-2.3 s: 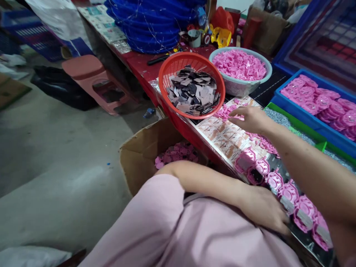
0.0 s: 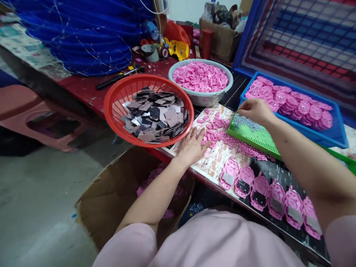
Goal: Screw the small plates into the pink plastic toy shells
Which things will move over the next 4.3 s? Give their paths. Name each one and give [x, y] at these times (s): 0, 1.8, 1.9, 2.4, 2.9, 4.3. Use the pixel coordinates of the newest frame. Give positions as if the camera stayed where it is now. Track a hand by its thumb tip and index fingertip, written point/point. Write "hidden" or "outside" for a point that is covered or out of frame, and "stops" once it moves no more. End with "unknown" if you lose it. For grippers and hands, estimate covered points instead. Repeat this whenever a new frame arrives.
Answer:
left hand: [210, 143]/[203, 129] [193, 153]/[192, 144] [192, 154]/[190, 143] [196, 150]/[193, 139] [226, 168]/[229, 172] [235, 189]/[233, 174]
right hand: [238, 113]/[237, 112] [209, 123]/[207, 122] [205, 124]/[203, 123] [200, 127]/[199, 121] [229, 170]/[231, 159] [241, 166]/[237, 162]

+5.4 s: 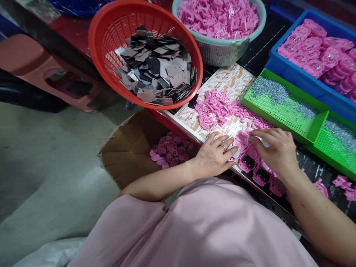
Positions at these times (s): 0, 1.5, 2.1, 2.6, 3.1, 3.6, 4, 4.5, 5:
left hand: [237, 162]/[238, 149] [221, 118]/[219, 120] [217, 117]/[217, 114] [208, 132]/[210, 124] [219, 124]/[217, 120] [255, 167]/[253, 165] [251, 166]/[247, 165] [253, 165]/[250, 163] [256, 157]/[255, 155]
right hand: [251, 136]/[250, 134] [258, 138]/[259, 136] [228, 124]/[230, 121] [229, 121]/[227, 120] [271, 154]/[267, 150] [261, 151]/[258, 147] [259, 150]/[261, 155] [258, 151]/[258, 146] [267, 151]/[266, 148]

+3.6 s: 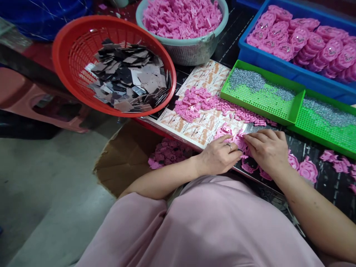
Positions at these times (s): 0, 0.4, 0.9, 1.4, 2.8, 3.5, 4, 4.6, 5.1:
left hand: [241, 157]/[241, 155] [238, 156]/[236, 156] [239, 155]/[238, 154] [239, 147]/[240, 145] [262, 156]/[261, 150] [282, 162]/[282, 145] [276, 169]/[284, 154] [267, 177]/[269, 171] [266, 175]/[267, 172]
right hand: [247, 140]/[245, 137] [245, 140]/[248, 145] [244, 141]/[244, 136] [251, 140]/[251, 137] [256, 149]/[257, 145] [278, 169]/[282, 163] [282, 178]/[280, 171] [274, 154]/[271, 150] [277, 154]/[275, 152]

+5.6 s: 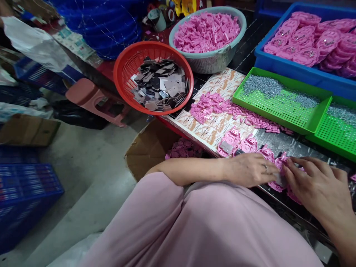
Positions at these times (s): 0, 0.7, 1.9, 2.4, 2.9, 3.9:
left hand: [270, 177]/[274, 176] [246, 133]/[247, 132] [292, 191]/[301, 190] [296, 194]/[301, 190] [316, 210]/[332, 207] [309, 205]/[323, 204]
right hand: [285, 166]/[288, 159] [314, 182]/[313, 173] [305, 169]/[306, 168] [355, 173]/outside outside [343, 186]/[339, 177]

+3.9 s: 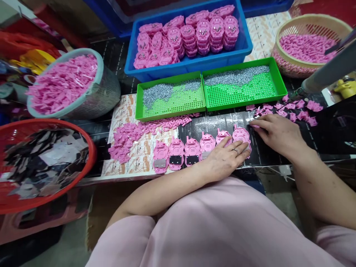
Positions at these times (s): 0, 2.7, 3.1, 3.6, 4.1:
grey electric screwdriver: [329, 73] [201, 49] [164, 53] [153, 55] [144, 100]
left hand: [242, 159]/[249, 150] [168, 161]/[163, 147] [169, 155]/[164, 141] [169, 154]/[166, 140] [169, 154]/[168, 140]
right hand: [252, 127]/[249, 123] [134, 52]/[136, 2] [119, 74]/[130, 47] [120, 79]/[130, 72] [70, 113]/[115, 125]

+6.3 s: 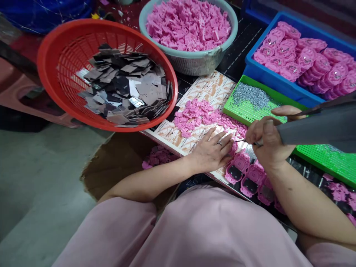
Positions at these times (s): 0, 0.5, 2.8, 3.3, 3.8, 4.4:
grey electric screwdriver: [311, 130] [347, 81] [355, 80] [351, 83] outside outside
pink toy shell with black plate: [237, 168] [237, 168] [241, 153] [241, 149] [239, 154] [242, 152]
left hand: [232, 157]/[234, 143] [230, 156]/[232, 142] [245, 168]/[247, 150] [245, 160]/[246, 147] [250, 154]/[245, 151] [254, 164]/[250, 163]
right hand: [262, 126]/[275, 116] [308, 71]/[322, 61] [329, 63]/[332, 67] [319, 70]/[335, 62] unknown

